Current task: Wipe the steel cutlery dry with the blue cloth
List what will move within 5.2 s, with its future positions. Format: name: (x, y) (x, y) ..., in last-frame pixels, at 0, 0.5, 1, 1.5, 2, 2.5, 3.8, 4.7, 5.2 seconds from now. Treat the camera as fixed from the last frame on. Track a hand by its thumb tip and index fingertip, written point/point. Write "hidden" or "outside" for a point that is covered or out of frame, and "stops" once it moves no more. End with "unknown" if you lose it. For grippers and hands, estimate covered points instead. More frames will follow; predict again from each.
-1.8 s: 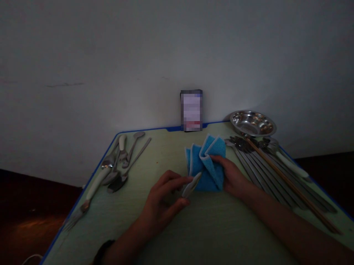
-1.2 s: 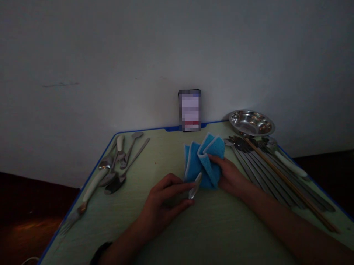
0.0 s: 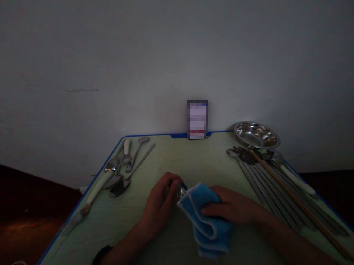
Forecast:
blue cloth: (206, 219) (207, 216) (211, 203) (212, 173) (211, 174) (209, 170) (209, 198) (213, 176) (211, 194)
long steel spoon: (183, 193) (183, 184) (183, 178) (203, 145) (202, 144) (206, 142) (183, 178) (203, 151) (189, 171)
left hand: (178, 181)/(182, 186) (178, 183)/(183, 178) (177, 175)/(180, 171) (186, 132)/(183, 130) (191, 128)/(186, 129) (183, 160)/(181, 152) (171, 175)/(171, 188) (175, 177)/(177, 180) (178, 183)/(185, 165)
right hand: (203, 215)/(209, 215) (201, 206)/(204, 209) (204, 191)/(208, 199) (214, 161)/(210, 169) (212, 161)/(211, 170) (213, 162)/(210, 169) (206, 187)/(209, 194) (213, 170)/(205, 169) (208, 185)/(203, 188)

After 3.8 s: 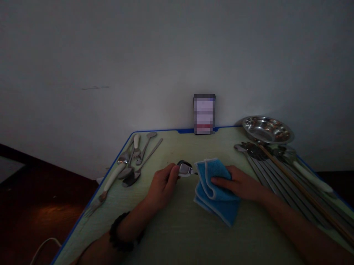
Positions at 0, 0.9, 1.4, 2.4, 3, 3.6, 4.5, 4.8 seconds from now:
blue cloth: (216, 191) (219, 170) (217, 187) (220, 160) (211, 165) (213, 166) (214, 170) (216, 170)
long steel spoon: (190, 171) (210, 145) (196, 164) (216, 178) (205, 180) (197, 178) (198, 182) (201, 182)
left hand: (178, 167)/(178, 180) (182, 169)/(184, 172) (186, 175)/(192, 158) (206, 199)/(201, 197) (204, 193)/(196, 205) (193, 187)/(185, 202) (195, 189)/(185, 205) (197, 191)/(188, 207)
right hand: (212, 180)/(215, 187) (220, 164)/(212, 163) (214, 178)/(210, 181) (223, 154)/(221, 154) (218, 158)/(213, 155) (214, 165)/(212, 159) (214, 166)/(213, 166) (216, 161)/(217, 170)

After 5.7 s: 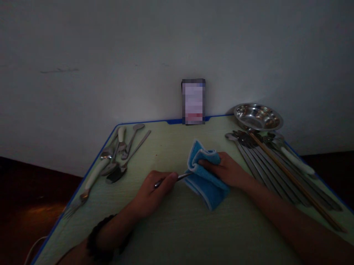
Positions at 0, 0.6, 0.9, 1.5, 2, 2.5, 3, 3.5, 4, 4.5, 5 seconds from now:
blue cloth: (206, 174) (207, 166) (204, 168) (208, 165) (205, 163) (212, 150) (211, 153) (208, 153) (209, 153) (208, 154) (214, 150)
long steel spoon: (183, 176) (185, 173) (183, 173) (186, 170) (187, 172) (189, 166) (188, 163) (192, 169) (192, 170) (192, 170) (193, 167)
left hand: (177, 175)/(167, 194) (178, 174)/(169, 194) (176, 174)/(168, 193) (178, 173)/(170, 194) (182, 177)/(177, 193) (176, 173)/(175, 187) (180, 177)/(176, 188) (184, 182)/(178, 193) (185, 183)/(178, 193) (185, 184)/(177, 194) (183, 183)/(177, 197)
right hand: (200, 163)/(209, 173) (207, 156)/(204, 162) (203, 157)/(207, 167) (219, 144)/(209, 156) (206, 155)/(204, 161) (212, 150)/(208, 150) (216, 145)/(208, 146) (214, 146)/(208, 149) (213, 147)/(208, 149) (212, 148)/(208, 149) (218, 140)/(212, 144)

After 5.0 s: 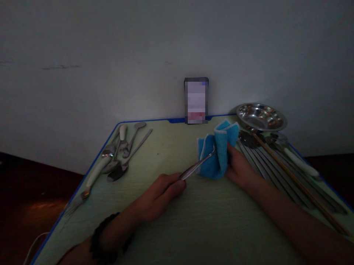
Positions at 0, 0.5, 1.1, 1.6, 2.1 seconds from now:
blue cloth: (217, 150) (214, 150) (214, 150) (204, 156) (209, 153)
long steel spoon: (195, 166) (196, 173) (194, 170) (190, 175) (193, 172)
left hand: (185, 182)/(179, 197) (190, 190)/(184, 200) (187, 189)/(179, 203) (185, 189)/(177, 204) (187, 188)/(181, 201)
right hand: (221, 140)/(214, 143) (217, 144)/(210, 145) (219, 144)/(211, 147) (210, 151)/(204, 151) (212, 150)/(207, 148)

